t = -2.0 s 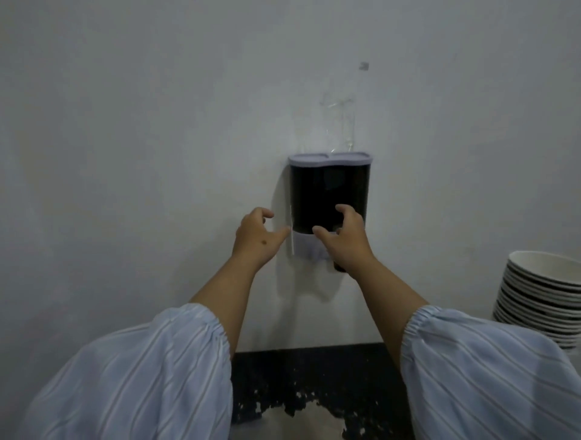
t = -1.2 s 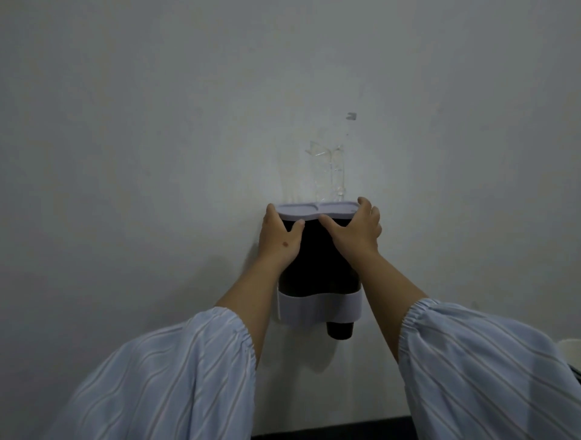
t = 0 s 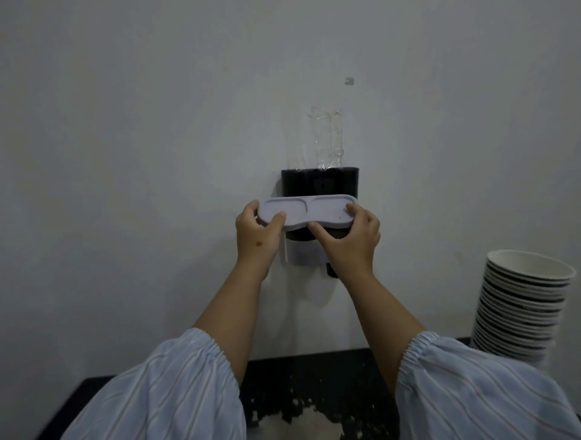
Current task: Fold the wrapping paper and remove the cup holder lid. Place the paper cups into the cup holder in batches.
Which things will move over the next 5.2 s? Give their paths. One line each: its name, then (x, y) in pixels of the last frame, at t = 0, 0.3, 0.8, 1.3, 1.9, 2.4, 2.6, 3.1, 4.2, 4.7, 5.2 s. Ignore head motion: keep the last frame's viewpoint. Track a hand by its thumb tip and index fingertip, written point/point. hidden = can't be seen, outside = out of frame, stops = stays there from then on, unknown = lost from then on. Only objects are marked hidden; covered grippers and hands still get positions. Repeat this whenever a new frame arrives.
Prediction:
lavender cup holder lid: (308, 210) (316, 283) (331, 431) outside outside outside outside outside hidden hidden hidden
tall stack of paper cups: (521, 308) (521, 308) (521, 308) (521, 308) (521, 308) (521, 308) (521, 308) (521, 308) (484, 314) (487, 313) (487, 294)
left hand: (280, 210)/(255, 199) (301, 291)/(267, 269) outside/(292, 406) outside outside outside/(388, 413) (445, 434)/(416, 385) (480, 396)/(456, 339) (513, 394)/(463, 332) (531, 394)/(482, 341) (531, 377)/(486, 319)
right hand: (312, 222)/(346, 202) (319, 294)/(360, 258) outside/(369, 402) outside outside outside outside/(481, 413) (503, 389)/(547, 343) (491, 379)/(535, 321) (495, 379)/(526, 325) (503, 356)/(532, 305)

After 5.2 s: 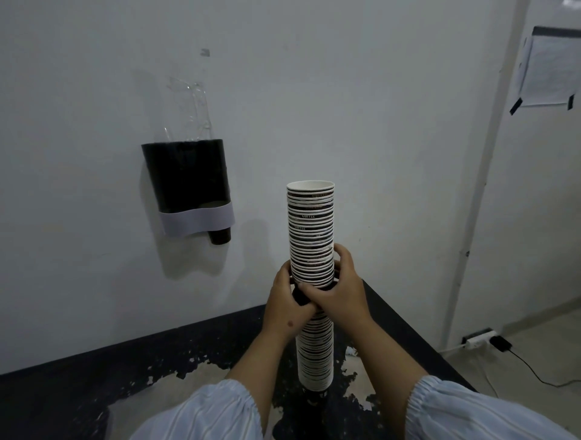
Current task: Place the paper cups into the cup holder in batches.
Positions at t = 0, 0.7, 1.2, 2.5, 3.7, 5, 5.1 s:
tall stack of paper cups: (311, 240) (288, 203) (222, 142) (153, 99) (170, 194) stops
left hand: (323, 295)/(303, 259) (297, 246)/(278, 214) (216, 184)/(207, 148) (144, 113)/(138, 106) (159, 160)/(154, 144) (293, 292)/(286, 275) (293, 306)/(288, 289)
right hand: (299, 283)/(323, 243) (278, 237)/(303, 193) (206, 172)/(232, 132) (138, 123)/(161, 96) (163, 150)/(170, 143) (287, 279)/(306, 255) (290, 293)/(316, 260)

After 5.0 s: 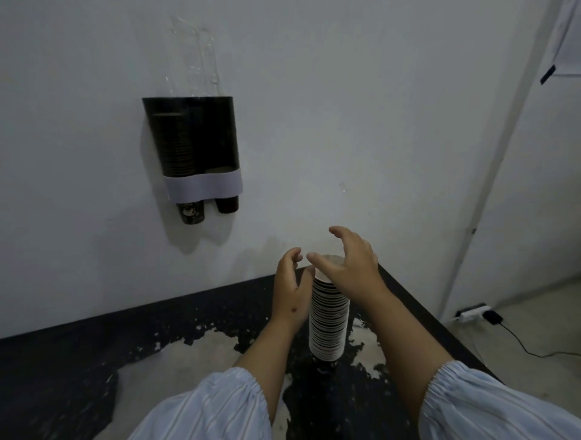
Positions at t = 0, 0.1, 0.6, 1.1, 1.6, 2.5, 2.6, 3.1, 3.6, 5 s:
medium stack of paper cups: (330, 299) (330, 299) (331, 297) (330, 296) (329, 295) (328, 296) (327, 295) (327, 294) (330, 284) (250, 118)
left hand: (311, 263)/(303, 245) (311, 277)/(305, 260) (334, 334)/(307, 293) (330, 333)/(316, 302) (333, 331)/(317, 303) (330, 336)/(314, 308) (328, 336)/(315, 309) (328, 336)/(316, 310) (332, 336)/(318, 312) (250, 139)/(225, 86)
right hand: (307, 250)/(326, 225) (311, 264)/(336, 231) (320, 328)/(336, 280) (317, 326)/(331, 291) (317, 325)/(331, 290) (316, 329)/(331, 291) (317, 329)/(331, 290) (316, 327)/(331, 291) (317, 316)/(333, 285) (240, 136)/(263, 89)

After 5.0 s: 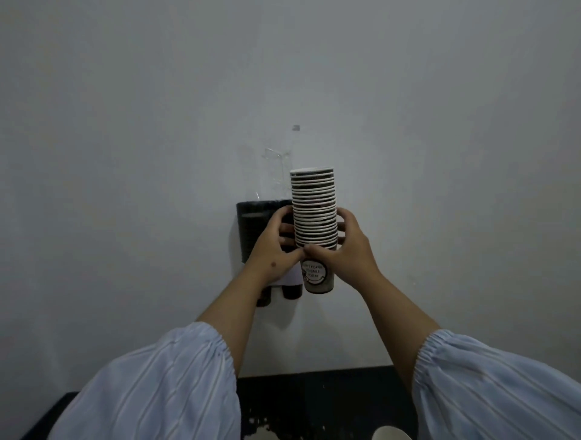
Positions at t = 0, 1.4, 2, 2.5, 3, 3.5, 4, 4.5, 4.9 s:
medium stack of paper cups: (315, 229) (284, 157) (288, 218) (289, 241) stops
short stack of paper cups: (391, 435) (391, 435) (391, 435) (391, 435) (391, 435) (391, 435) (391, 435) outside outside
left hand: (314, 247)/(297, 206) (277, 169)/(268, 145) (277, 206)/(278, 198) (281, 211)/(280, 206) (280, 231)/(276, 215) (319, 331)/(318, 310) outside/(352, 414) outside outside
right hand: (305, 246)/(327, 207) (275, 171)/(291, 146) (288, 202)/(297, 194) (289, 210)/(293, 206) (293, 226)/(295, 203) (321, 299)/(324, 276) (364, 399)/(377, 363) outside/(400, 429) outside/(392, 437)

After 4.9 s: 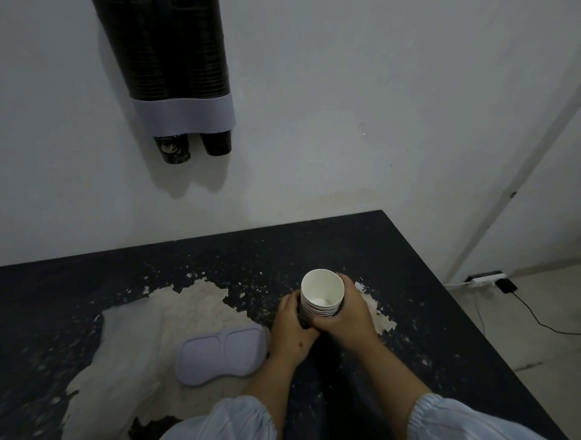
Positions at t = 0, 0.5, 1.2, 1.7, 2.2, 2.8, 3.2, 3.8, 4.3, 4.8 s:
short stack of paper cups: (322, 295) (322, 296) (324, 286) (323, 244) (260, 93) outside outside outside outside (183, 1)
left hand: (323, 323)/(310, 291) (323, 323)/(310, 293) (326, 322)/(311, 293) (332, 286)/(311, 245) (265, 137)/(244, 90) outside outside outside outside outside
right hand: (305, 316)/(322, 279) (304, 313)/(323, 278) (310, 303)/(329, 261) (309, 257)/(342, 210) (244, 96)/(280, 41) outside outside outside outside outside

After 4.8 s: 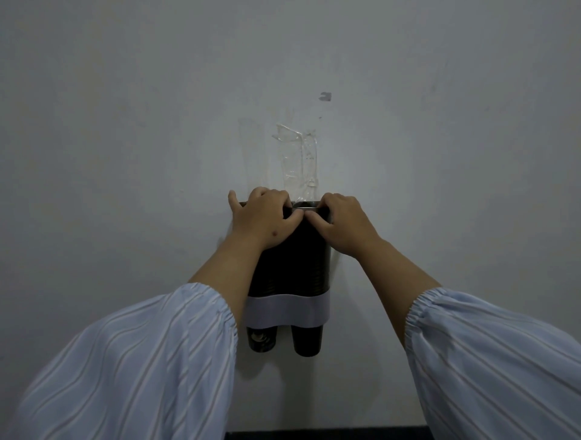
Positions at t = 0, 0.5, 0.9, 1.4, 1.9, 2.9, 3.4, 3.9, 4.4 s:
left hand: (300, 205)/(287, 212) (301, 207)/(288, 210) (259, 222)/(248, 206) (261, 222)/(248, 213) (266, 221)/(251, 214) (328, 352)/(312, 312) outside outside outside
right hand: (305, 210)/(320, 216) (303, 224)/(315, 213) (267, 230)/(270, 201) (261, 236)/(264, 207) (261, 234)/(263, 207) (341, 325)/(347, 267) outside outside outside/(416, 439)

